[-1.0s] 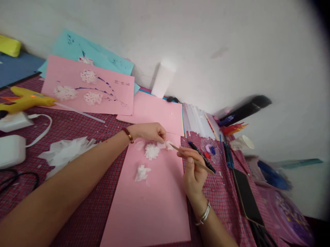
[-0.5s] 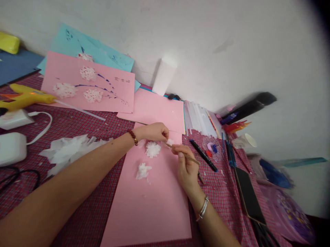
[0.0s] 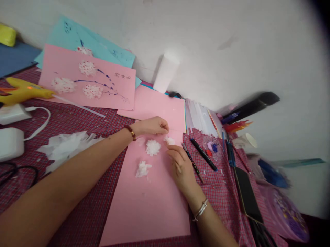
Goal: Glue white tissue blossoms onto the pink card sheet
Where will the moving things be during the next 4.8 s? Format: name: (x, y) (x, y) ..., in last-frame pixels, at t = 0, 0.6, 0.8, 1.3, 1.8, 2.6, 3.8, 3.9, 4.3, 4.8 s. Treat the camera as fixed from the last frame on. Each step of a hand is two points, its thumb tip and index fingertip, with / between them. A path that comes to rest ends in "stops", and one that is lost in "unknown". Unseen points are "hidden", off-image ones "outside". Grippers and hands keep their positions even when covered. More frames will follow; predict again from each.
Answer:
wooden stick tool: (174, 156) (194, 149) (190, 149) (191, 151) (191, 151) (190, 148) (195, 151) (196, 151) (199, 154) (188, 153)
small white tissue piece: hidden hidden hidden (144, 140) (155, 134) (164, 135) (170, 142) (172, 147) (171, 144) (171, 142)
left hand: (165, 133)/(165, 135) (170, 126)/(168, 129) (165, 117)/(166, 118) (138, 142)/(144, 138) (151, 135)/(151, 133) (162, 132)/(164, 133) (170, 139)/(168, 142) (171, 144)/(170, 146) (168, 142)/(169, 141) (170, 134)/(168, 136)
right hand: (173, 158)/(165, 153) (194, 149)/(190, 146) (193, 147)/(190, 146) (192, 148)/(188, 147) (192, 150)/(185, 147) (190, 147)/(184, 145) (196, 150)/(189, 147) (196, 150)/(190, 146) (199, 152)/(192, 149) (186, 152)/(179, 148)

